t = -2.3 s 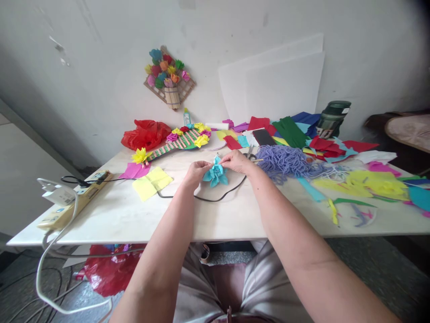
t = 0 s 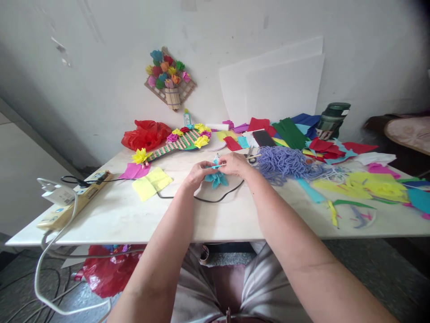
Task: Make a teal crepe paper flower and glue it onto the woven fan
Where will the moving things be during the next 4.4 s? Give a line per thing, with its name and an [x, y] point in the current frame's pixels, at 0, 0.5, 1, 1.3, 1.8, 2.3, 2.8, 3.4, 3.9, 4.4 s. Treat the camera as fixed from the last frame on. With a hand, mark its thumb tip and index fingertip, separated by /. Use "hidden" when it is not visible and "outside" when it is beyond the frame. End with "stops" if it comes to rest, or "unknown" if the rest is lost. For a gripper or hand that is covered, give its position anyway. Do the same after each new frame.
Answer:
thin wooden stick: [235, 161] [235, 161] [235, 161] [235, 161] [235, 159] [235, 161] [234, 158] [234, 156] [234, 155] [228, 148]

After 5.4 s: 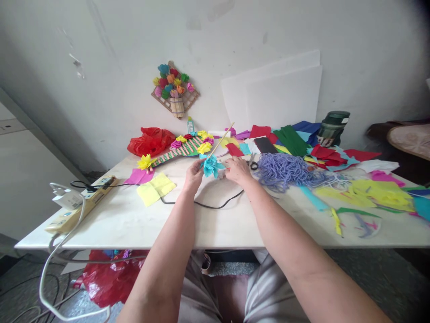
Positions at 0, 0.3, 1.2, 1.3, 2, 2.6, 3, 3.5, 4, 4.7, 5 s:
teal crepe paper flower: [212, 167] [212, 166] [204, 164] [203, 164] [207, 166] [208, 166] [199, 162] [206, 165] [212, 171] stops
white hot glue gun: [223, 172] [223, 172] [234, 157] [235, 154] [229, 159] [231, 158] [228, 162] [221, 177] stops
thin wooden stick: [220, 142] [219, 140] [212, 140] [212, 139] [215, 144] [216, 144] [203, 137] [214, 140] [227, 152] [228, 164] [231, 165]
left hand: [210, 166]/[207, 159] [209, 165]/[207, 159] [201, 167]/[200, 160] [199, 168]/[198, 160] [202, 169]/[204, 161] [202, 168]/[204, 161] [196, 163]/[193, 158] [205, 164]/[202, 159] [209, 170]/[209, 164] [210, 167]/[208, 163] [214, 171]/[208, 161]
right hand: [228, 170]/[226, 163] [226, 174]/[225, 166] [234, 164]/[237, 164] [231, 162]/[231, 160] [225, 168]/[226, 163] [225, 167]/[226, 162] [229, 169]/[230, 163] [222, 179]/[221, 172] [221, 162]/[219, 155] [221, 167]/[217, 168] [220, 167]/[216, 169]

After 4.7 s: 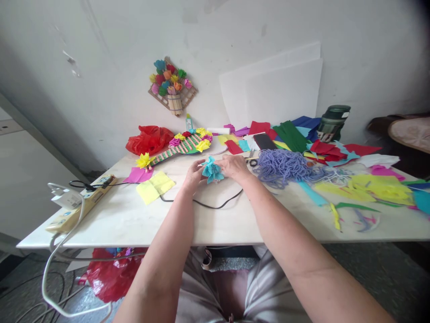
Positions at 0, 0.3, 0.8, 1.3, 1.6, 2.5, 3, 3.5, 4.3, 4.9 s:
teal crepe paper flower: [212, 170] [211, 170] [210, 171] [210, 170] [208, 170] [203, 170] [202, 166] stops
white hot glue gun: [218, 176] [218, 176] [218, 176] [218, 176] [218, 176] [218, 176] [218, 176] [216, 172] [215, 167] [214, 162]
thin wooden stick: [227, 161] [230, 162] [232, 162] [232, 162] [232, 164] [234, 163] [252, 168] hidden hidden hidden
left hand: [209, 164]/[206, 161] [213, 168]/[206, 158] [211, 170]/[207, 163] [210, 170]/[208, 162] [209, 169]/[206, 162] [204, 166]/[199, 163] [201, 165]/[196, 161] stops
right hand: [220, 164]/[216, 166] [219, 164]/[215, 166] [215, 164]/[212, 163] [216, 165]/[217, 164] [216, 164]/[217, 166] [219, 163]/[220, 163] [241, 164]/[239, 166] [224, 170]/[223, 162] unknown

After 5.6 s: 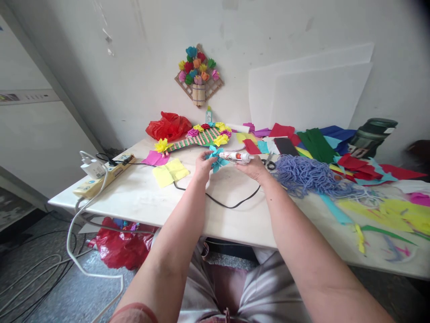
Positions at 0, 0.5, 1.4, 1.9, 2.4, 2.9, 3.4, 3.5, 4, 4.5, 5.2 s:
white hot glue gun: [239, 157] [237, 157] [239, 158] [243, 154] [252, 148] [239, 161] [235, 168] [235, 168] [235, 168] [241, 172] [241, 172]
thin wooden stick: hidden hidden hidden hidden hidden hidden [280, 190] [280, 190] [280, 190] [276, 179] [269, 166]
right hand: [235, 165]/[235, 159] [234, 165]/[235, 159] [233, 166]/[234, 159] [234, 162]/[236, 158] [244, 156]/[248, 154] [243, 167]/[242, 162] [233, 172]/[233, 166] [233, 172]/[233, 166] [234, 171]/[233, 166] [240, 165]/[238, 163] [256, 162]/[253, 161]

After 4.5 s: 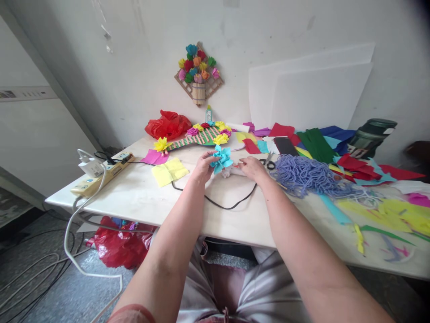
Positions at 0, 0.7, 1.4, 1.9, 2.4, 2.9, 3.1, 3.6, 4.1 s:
thin wooden stick: [275, 179] [269, 165] [257, 152] stops
left hand: [221, 158]/[217, 152] [222, 158]/[216, 153] [225, 161]/[220, 155] [226, 163]/[222, 157] [228, 164]/[224, 158] stops
right hand: [240, 165]/[238, 163] [255, 161]/[253, 160] [243, 151]/[242, 154] [243, 152]/[244, 155] [243, 153]/[243, 155] [241, 153]/[243, 157] stops

